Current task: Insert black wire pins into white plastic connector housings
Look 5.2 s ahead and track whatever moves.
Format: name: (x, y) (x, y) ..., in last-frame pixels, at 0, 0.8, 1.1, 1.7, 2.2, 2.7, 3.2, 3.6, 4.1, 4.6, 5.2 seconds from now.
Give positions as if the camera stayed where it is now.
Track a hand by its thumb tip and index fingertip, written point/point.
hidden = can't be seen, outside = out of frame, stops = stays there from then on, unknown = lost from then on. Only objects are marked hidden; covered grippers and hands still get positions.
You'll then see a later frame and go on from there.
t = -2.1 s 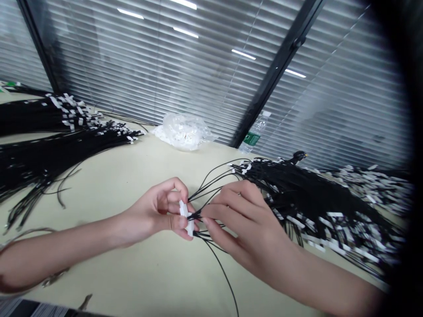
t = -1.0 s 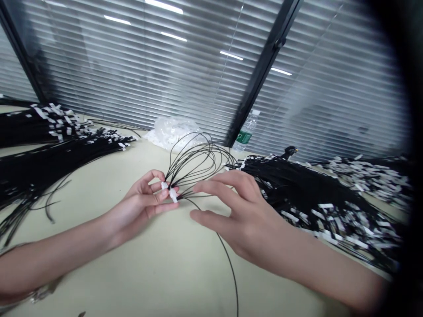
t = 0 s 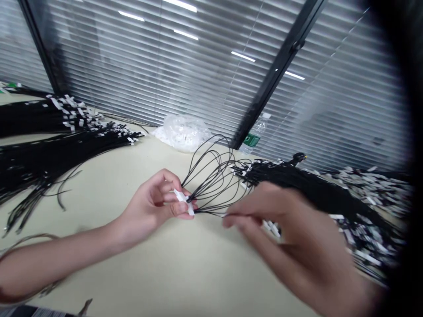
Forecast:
looped black wire harness with white connectors: (209, 180) (217, 185) (217, 188) (213, 191) (199, 189) (198, 190) (198, 193) (202, 192) (204, 195) (205, 201) (197, 205)
left hand: (189, 204)/(178, 193) (192, 222)/(182, 209) (194, 219)/(184, 209) (187, 214)/(180, 203) (170, 211)/(163, 203) (169, 213)/(163, 203) (170, 216)/(164, 206) (165, 215)/(161, 206) (166, 219)/(159, 208) (166, 222)/(161, 209) (169, 221)/(165, 205)
right hand: (242, 227)/(229, 222) (222, 224)/(208, 222) (219, 240)/(208, 233) (201, 215)/(201, 219) (175, 215)/(176, 216) (178, 219)/(177, 221) (181, 219)/(179, 221) (185, 223)/(181, 227) (183, 226)/(183, 232) (184, 229)/(181, 232) (183, 227)/(181, 231)

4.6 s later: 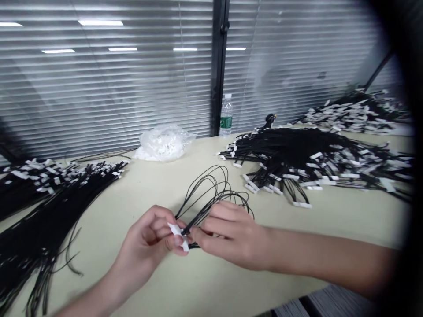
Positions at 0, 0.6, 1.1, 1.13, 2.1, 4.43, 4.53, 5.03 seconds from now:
looped black wire harness with white connectors: (207, 201) (203, 207) (200, 207) (201, 207) (195, 215) hidden hidden hidden
left hand: (182, 237)/(173, 228) (184, 235)/(175, 222) (184, 236)/(176, 225) (184, 237)/(176, 226) (180, 229)/(169, 224) (99, 169)/(101, 166) unknown
right hand: (200, 235)/(199, 238) (199, 233)/(198, 237) (195, 235)/(195, 239) (196, 235)/(195, 239) (200, 212)/(184, 191) (209, 195)/(194, 189) stops

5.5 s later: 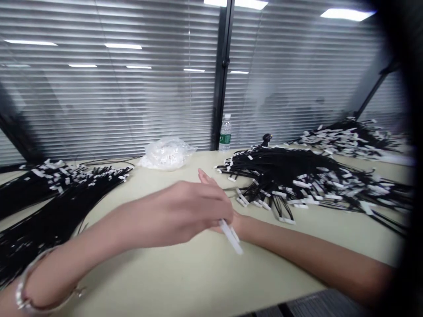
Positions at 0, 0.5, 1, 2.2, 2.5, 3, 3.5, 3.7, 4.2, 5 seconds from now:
black wire bundle with white connector: (227, 231) (185, 214) (191, 214) (191, 214) (190, 214) (190, 214) (201, 209) (203, 206) (196, 213) (190, 209)
left hand: (218, 223)/(242, 233) (167, 214)/(172, 207) (167, 214)/(169, 204) (174, 222)/(174, 211) (173, 222)/(175, 212) (172, 223)/(175, 212) (174, 221)/(175, 211) (171, 220)/(171, 209) (170, 224)/(173, 214) (166, 220)/(168, 211)

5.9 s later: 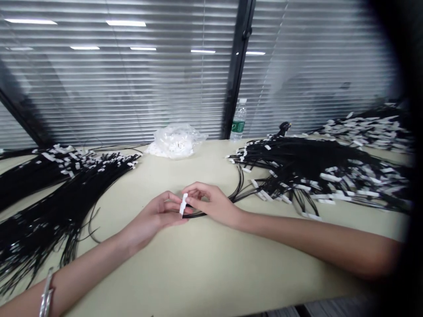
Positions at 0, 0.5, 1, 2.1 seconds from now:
black wire bundle with white connector: (201, 213) (197, 213) (188, 214) (191, 203)
small white plastic connector housing: (184, 200) (182, 200) (176, 201) (170, 194)
left hand: (187, 218)/(184, 204) (183, 207)/(182, 197) (181, 207)/(179, 199) (174, 200)/(172, 190)
right hand: (188, 199)/(182, 195) (189, 200)/(182, 194) (189, 211)/(188, 213) (201, 204)/(198, 202)

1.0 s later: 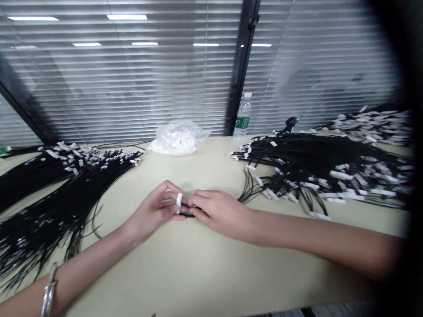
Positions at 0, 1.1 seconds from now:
black wire bundle with white connector: (191, 212) (194, 201)
small white plastic connector housing: (179, 199) (173, 192)
left hand: (184, 205)/(182, 196) (177, 197)/(174, 188)
right hand: (192, 209)/(192, 211) (204, 202)/(201, 200)

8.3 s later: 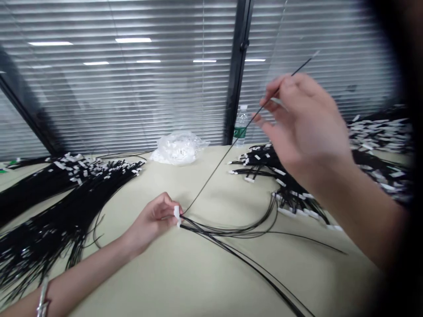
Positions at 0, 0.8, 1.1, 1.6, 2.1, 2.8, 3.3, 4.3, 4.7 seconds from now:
black wire bundle with white connector: (221, 235) (219, 242) (219, 242) (218, 245) (218, 246) (218, 247) (219, 236) (234, 258) (236, 261)
small white plastic connector housing: (176, 211) (176, 212) (177, 211) (177, 214) (178, 213) (179, 217) (177, 217) (173, 215) (173, 220)
left hand: (180, 218)/(175, 211) (182, 220)/(175, 212) (182, 219)/(175, 212) (182, 220)/(174, 214) (182, 220)/(176, 215) (182, 221)/(177, 217) (178, 222)/(173, 218) (175, 221)/(168, 215) (174, 226)/(168, 221)
right hand: (287, 82)/(278, 90) (194, 209)/(192, 208) (194, 208)/(193, 208) (191, 210)/(191, 210) (189, 212)/(191, 212) (187, 213)/(188, 215) (201, 197)/(196, 203) (189, 224)/(191, 224) (191, 227)/(193, 226)

